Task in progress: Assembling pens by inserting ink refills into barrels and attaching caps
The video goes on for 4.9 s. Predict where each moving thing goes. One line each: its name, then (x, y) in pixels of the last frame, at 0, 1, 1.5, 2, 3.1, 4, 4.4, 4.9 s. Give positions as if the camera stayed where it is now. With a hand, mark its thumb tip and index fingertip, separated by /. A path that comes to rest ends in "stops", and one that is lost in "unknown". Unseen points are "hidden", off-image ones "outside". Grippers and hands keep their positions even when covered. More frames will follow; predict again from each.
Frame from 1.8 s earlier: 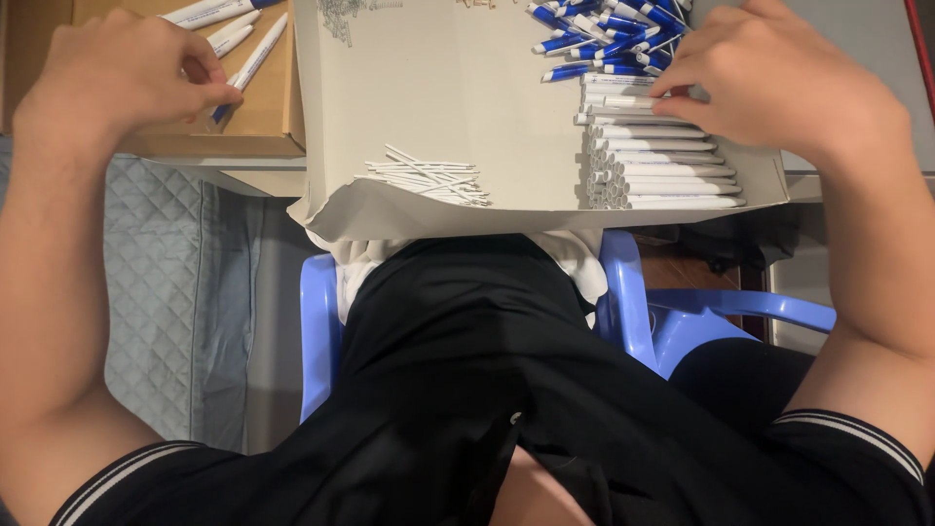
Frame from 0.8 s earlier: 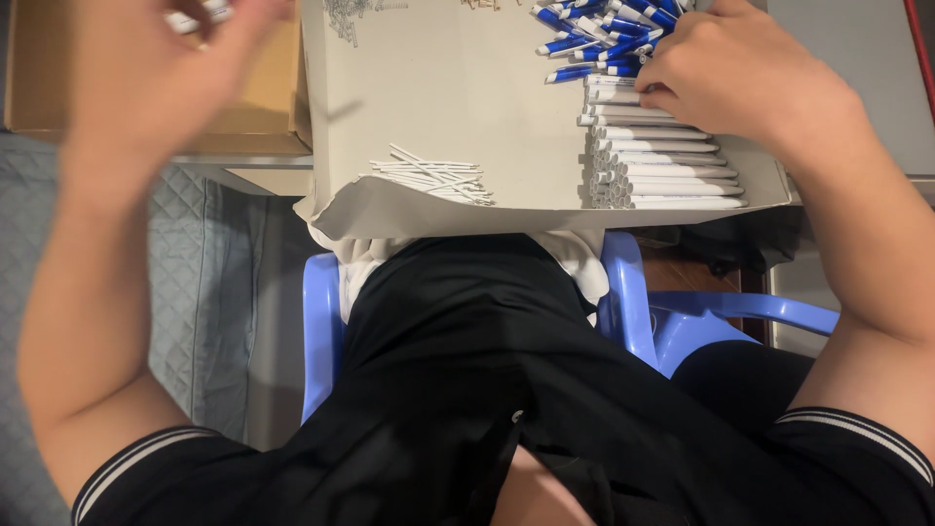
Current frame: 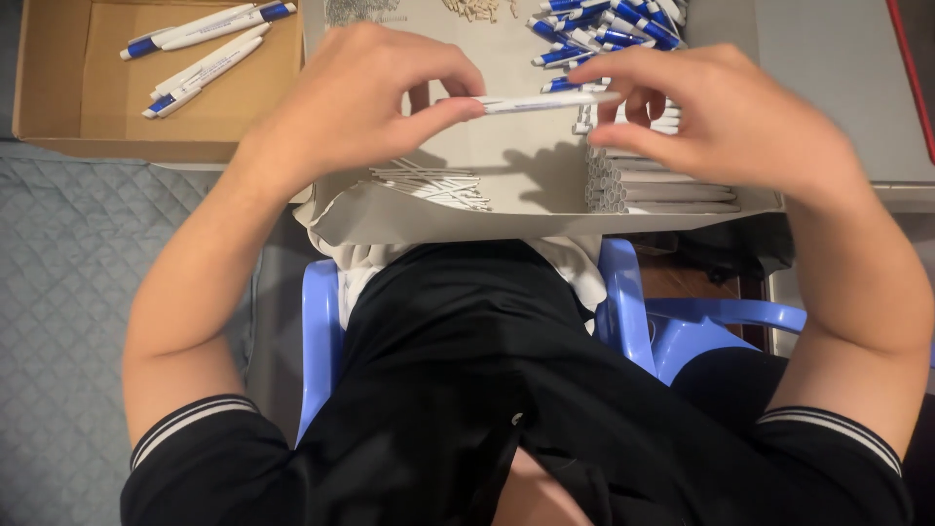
white pen barrel: (555, 101) (568, 115) (572, 114) (570, 123) stops
blue pen cap with white clip: (485, 105) (482, 116) (489, 113) (488, 122) stops
left hand: (478, 105)/(469, 110) (476, 129)/(478, 118) (482, 139)/(495, 98) (482, 131)/(484, 124) (487, 140)/(490, 124) (474, 114)/(499, 111) (482, 141)/(492, 112) (483, 126)/(480, 138)
right hand: (595, 140)/(568, 85) (608, 110)/(597, 127) (609, 114)/(613, 147) (614, 118)/(614, 156) (621, 112)/(638, 149) (602, 135)/(601, 129) (608, 117)/(618, 149) (602, 126)/(615, 149)

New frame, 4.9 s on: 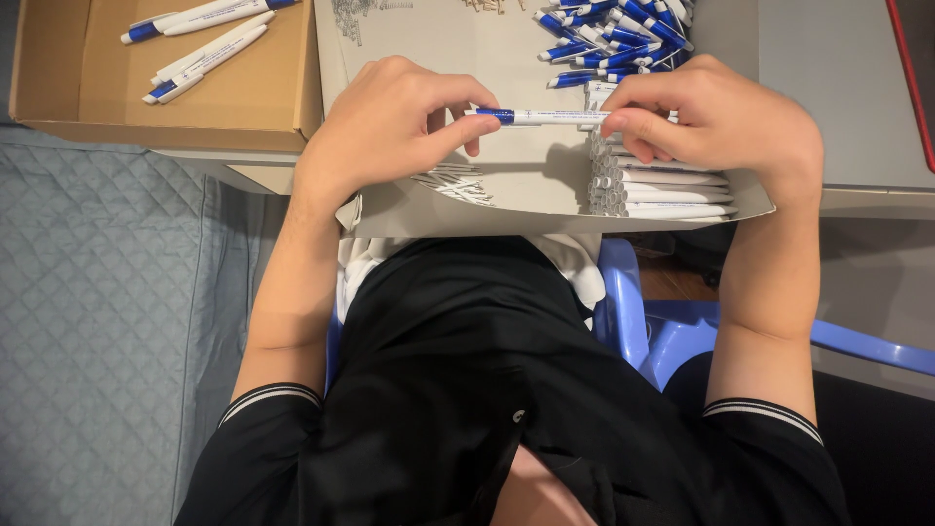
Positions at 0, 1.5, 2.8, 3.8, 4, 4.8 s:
right hand: (609, 122)/(621, 146) (613, 126)/(605, 132) (610, 130)/(615, 116) (611, 127)/(612, 115) (613, 112)/(607, 127) (612, 114)/(600, 120)

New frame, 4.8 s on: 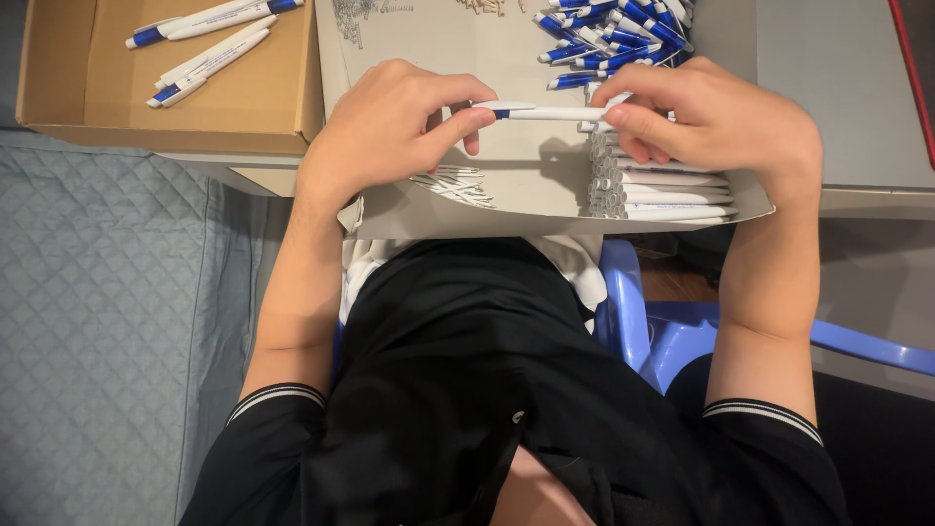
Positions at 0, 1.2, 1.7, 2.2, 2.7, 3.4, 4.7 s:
blue pen cap with white clip: (494, 111) (494, 112) (494, 112) (495, 112) (494, 112) (496, 113) (493, 79)
left hand: (486, 110)/(488, 131) (486, 111)/(488, 133) (485, 113)/(487, 136) (487, 112)/(489, 133) (486, 112)/(487, 135) (486, 112)/(487, 135) (467, 86)/(473, 100)
right hand: (612, 116)/(600, 122) (608, 124)/(606, 139) (608, 129)/(597, 118) (608, 131)/(606, 123) (611, 118)/(595, 121) (609, 130)/(608, 116) (620, 109)/(618, 100)

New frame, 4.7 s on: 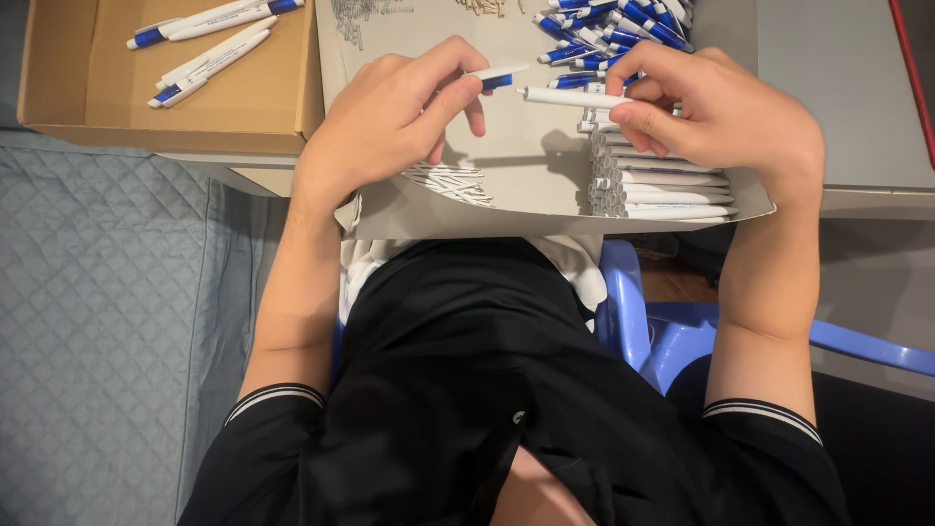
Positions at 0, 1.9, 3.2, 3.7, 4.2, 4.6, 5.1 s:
white pen barrel: (584, 99) (620, 49) (590, 82) (590, 77) (596, 68) (591, 87) (593, 99)
right hand: (620, 109)/(618, 100) (649, 66)/(641, 72) (624, 93)/(625, 99) (627, 90)/(627, 95) (629, 81)/(630, 87) (630, 88)/(626, 92) (594, 120)/(581, 98)

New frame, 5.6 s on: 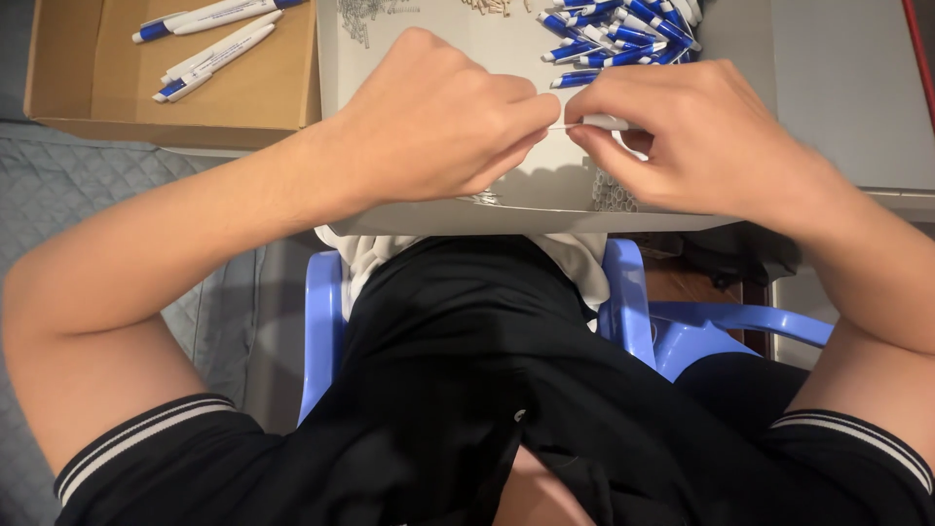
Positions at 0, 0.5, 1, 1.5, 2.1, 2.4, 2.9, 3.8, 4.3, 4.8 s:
white pen barrel: (614, 123) (625, 133) (635, 138) (685, 109) (672, 98) (653, 95) (666, 104) (685, 118) (678, 134) hidden
thin white ink refill: (557, 127) (544, 135) (520, 138) (472, 141) (436, 164) hidden hidden hidden hidden hidden
left hand: (532, 119)/(493, 122) (486, 131)/(449, 136) (444, 125)/(415, 138) (408, 127)/(372, 140) (349, 134)/(378, 168) (469, 134)/(445, 116) (542, 135)/(550, 163) unknown
right hand: (587, 129)/(583, 135) (590, 134)/(592, 149) (596, 141)/(597, 155) (646, 113)/(643, 130) (665, 108)/(622, 101) (624, 115)/(617, 97) (558, 106)/(584, 104) (674, 122)/(643, 109) (674, 130)/(665, 127) (666, 109)/(653, 122)

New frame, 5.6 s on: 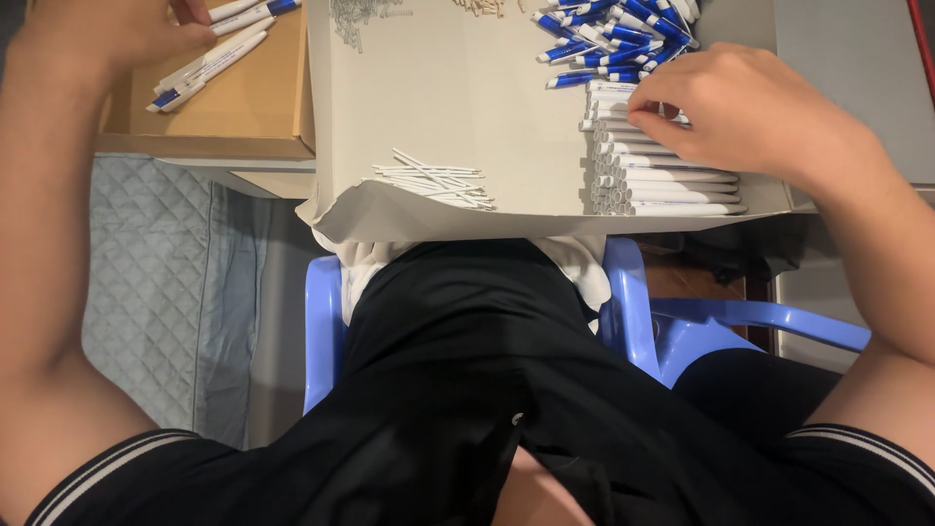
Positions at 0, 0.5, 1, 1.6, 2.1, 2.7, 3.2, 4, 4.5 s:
white pen with blue cap: (238, 20) (214, 4) (377, 33) (524, 58) (546, 100) (547, 96) (551, 100) (556, 109) (556, 111)
left hand: (194, 34)/(196, 34) (180, 27)/(162, 24) unknown
right hand: (645, 112)/(645, 117) (648, 106)/(647, 109) (649, 54)/(639, 60) (597, 73)/(590, 73) (613, 95)/(604, 110) (614, 91)/(623, 123) (604, 117)/(596, 103) (617, 98)/(641, 142) (606, 114)/(609, 129)

